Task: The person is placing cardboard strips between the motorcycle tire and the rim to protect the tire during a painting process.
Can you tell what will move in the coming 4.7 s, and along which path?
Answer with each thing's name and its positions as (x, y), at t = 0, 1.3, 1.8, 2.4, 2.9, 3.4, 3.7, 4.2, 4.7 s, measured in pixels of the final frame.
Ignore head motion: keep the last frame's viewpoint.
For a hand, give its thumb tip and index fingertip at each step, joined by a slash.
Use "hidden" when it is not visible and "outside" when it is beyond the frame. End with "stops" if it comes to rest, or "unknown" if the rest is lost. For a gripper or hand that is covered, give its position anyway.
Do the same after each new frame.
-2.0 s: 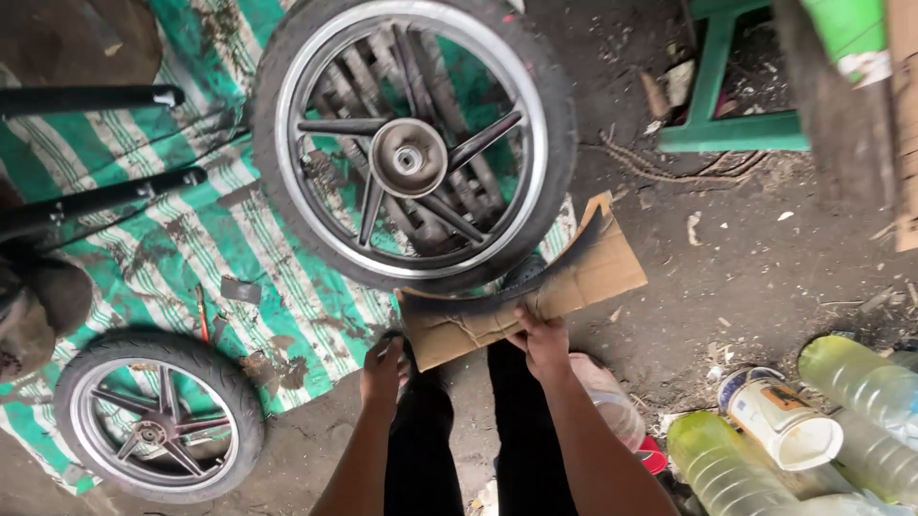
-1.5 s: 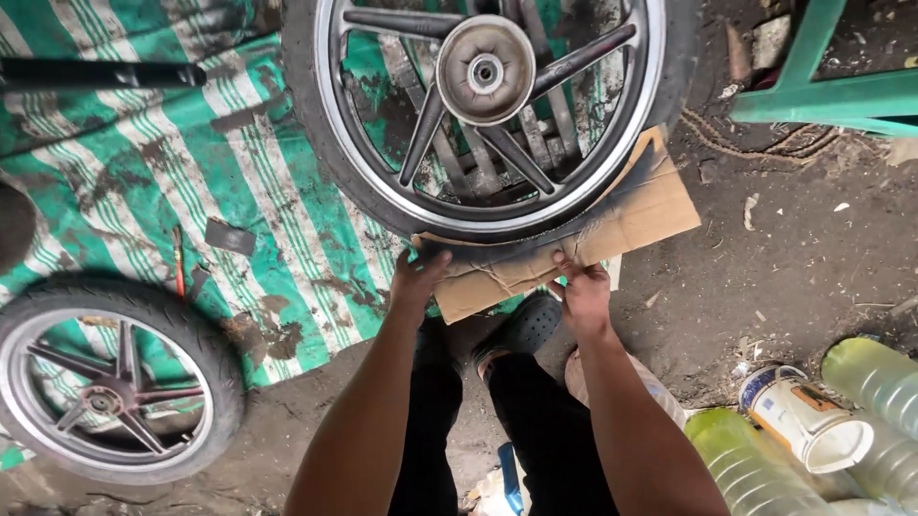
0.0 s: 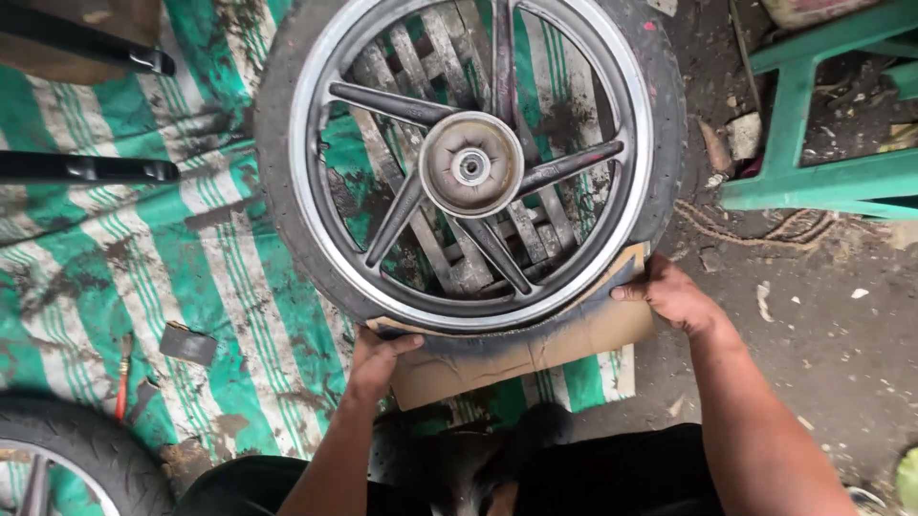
left hand: (437, 336)/(390, 312) (478, 384)/(429, 323) (456, 368)/(461, 331) (454, 364)/(460, 331) (458, 362)/(460, 329) (457, 366)/(459, 329) (449, 374)/(439, 333) (441, 380)/(421, 325) (446, 390)/(420, 321)
right hand: (615, 299)/(622, 268) (577, 315)/(608, 271) (560, 331)/(609, 272) (557, 328)/(607, 275) (560, 329)/(609, 276) stops

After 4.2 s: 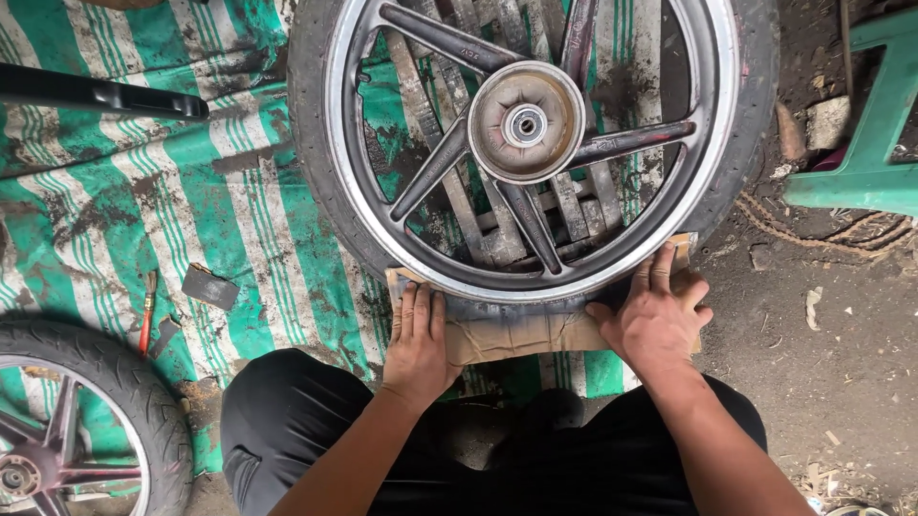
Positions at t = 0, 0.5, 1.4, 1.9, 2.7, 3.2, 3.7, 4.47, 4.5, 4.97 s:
curved cardboard strip: (539, 324) (540, 329) (543, 323) (534, 321) (536, 314) (532, 310) (538, 307) stops
left hand: (455, 353)/(440, 293) (458, 364)/(439, 289) (466, 341)/(469, 295) (534, 343)/(554, 314) (528, 336)/(552, 308) (535, 338)/(552, 309) (451, 348)/(446, 295) (396, 278)/(387, 294) (395, 276)/(389, 292) (398, 252)/(399, 271)
right hand: (595, 311)/(650, 259) (593, 310)/(649, 260) (593, 308)/(652, 258) (593, 302)/(653, 252) (659, 250)/(674, 236) stops

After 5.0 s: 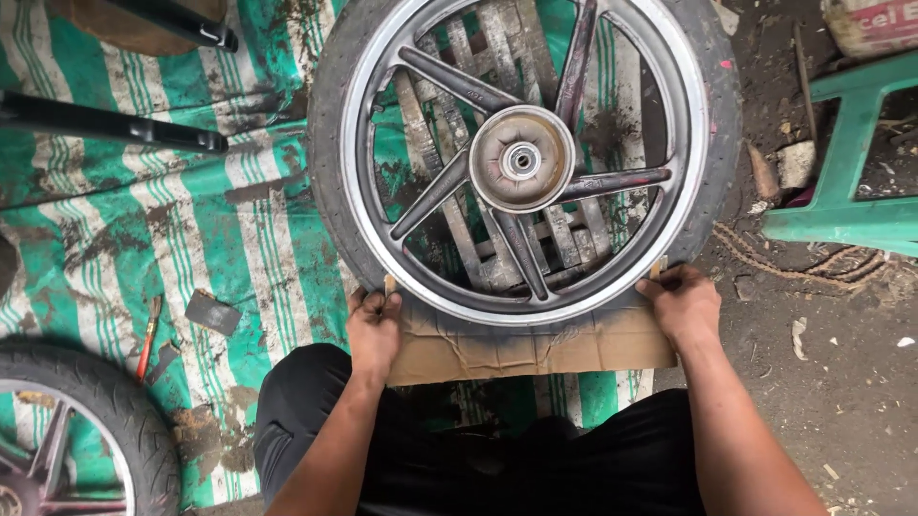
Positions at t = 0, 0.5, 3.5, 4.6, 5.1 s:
curved cardboard strip: (531, 347) (514, 330) (545, 293) (545, 293) (538, 305)
curved cardboard strip with tape: hidden hidden hidden (705, 267) (810, 187)
left hand: (397, 296)/(398, 315) (398, 290)/(401, 305) (365, 271)/(375, 264) (590, 364)/(580, 313) (515, 351)/(517, 344)

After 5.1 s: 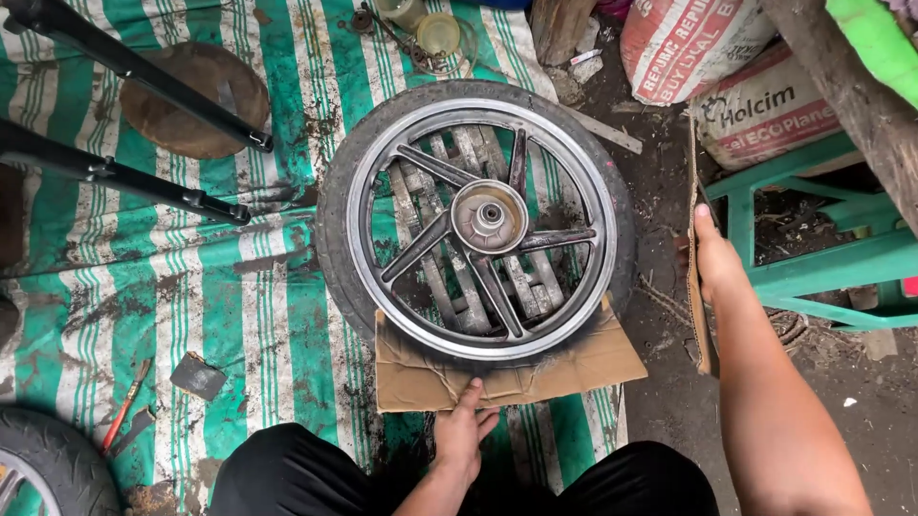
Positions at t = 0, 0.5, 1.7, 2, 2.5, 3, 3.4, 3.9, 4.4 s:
curved cardboard strip: (505, 378) (422, 381) (346, 148) stops
curved cardboard strip with tape: (699, 251) (674, 239) (678, 253) (671, 256) (658, 290) (667, 282) (699, 278) (515, 385) (504, 384)
five-spoke motorcycle wheel with tire and large drum hub: (488, 218) (480, 223) (483, 243) (489, 245) (487, 241) (501, 222) (490, 223) (482, 226) (482, 226)
left hand: (476, 385)/(480, 387) (373, 347)/(381, 366) (346, 347)/(370, 368) (345, 340)/(367, 345) (330, 267)/(321, 269) (337, 243)/(331, 241) (321, 261)/(341, 272) (314, 296)/(324, 316) (407, 361)/(363, 349)
right hand: (705, 208)/(678, 237) (678, 191)/(658, 222) (662, 245)/(670, 240) (654, 256)/(659, 242) (644, 287)/(643, 282) (650, 280)/(654, 278) (672, 279)/(688, 266) (536, 398)/(506, 373) (519, 400)/(500, 367)

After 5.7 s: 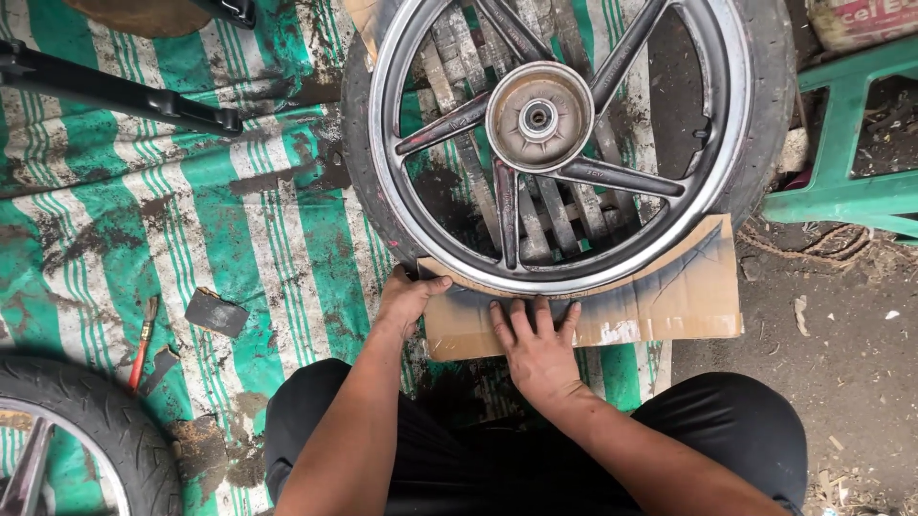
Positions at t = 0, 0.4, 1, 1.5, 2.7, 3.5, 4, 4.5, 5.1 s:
curved cardboard strip with tape: (585, 312) (584, 311) (584, 311) (586, 306) (572, 311) (561, 313) (558, 312) (560, 307) (567, 312)
left hand: (456, 280)/(427, 270) (457, 276)/(425, 262) (437, 256)/(419, 258) (430, 256)/(418, 263) (456, 268)/(410, 267) (569, 331)/(588, 302) (568, 329)/(586, 300) (582, 317)/(589, 293) (619, 312)/(638, 283)
right hand: (514, 335)/(496, 303) (511, 336)/(494, 302) (512, 331)/(493, 297) (513, 329)/(497, 295) (674, 262)/(746, 232) (657, 250)/(691, 246) (653, 250)/(686, 252) (653, 248)/(683, 250) (673, 235)/(675, 253)

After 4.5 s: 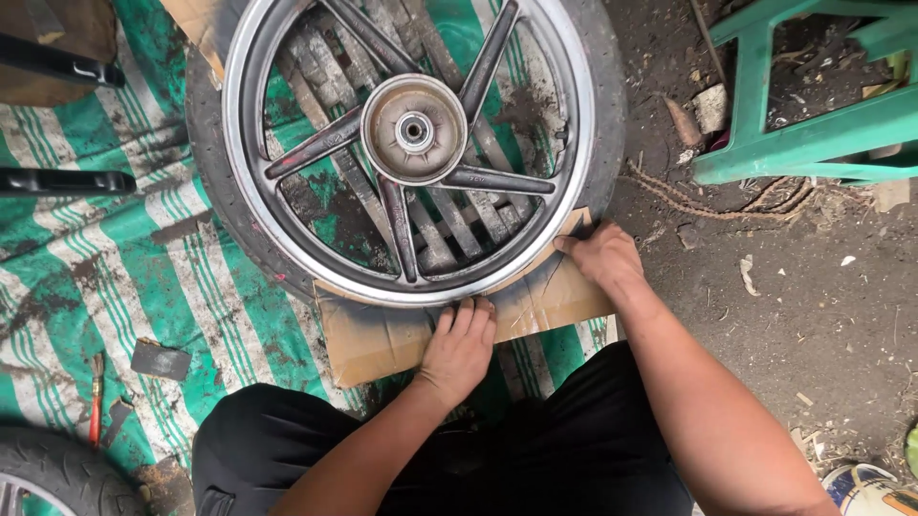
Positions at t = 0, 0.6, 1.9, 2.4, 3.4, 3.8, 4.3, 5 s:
curved cardboard strip with tape: (470, 318) (475, 323) (470, 325) (465, 327) (465, 326) (466, 322) (495, 328) (491, 323)
left hand: (488, 328)/(492, 303) (525, 317)/(538, 287) (523, 319)/(537, 288) (519, 319)/(534, 286) (518, 316)/(530, 289) (521, 309)/(529, 285) (332, 314)/(321, 327) (346, 295)/(354, 298)
right hand: (557, 246)/(596, 241) (569, 233)/(584, 246) (567, 231)/(585, 236) (570, 217)/(578, 222) (577, 239)/(588, 242) (575, 235)/(588, 238) (449, 372)/(428, 344) (427, 344)/(415, 321)

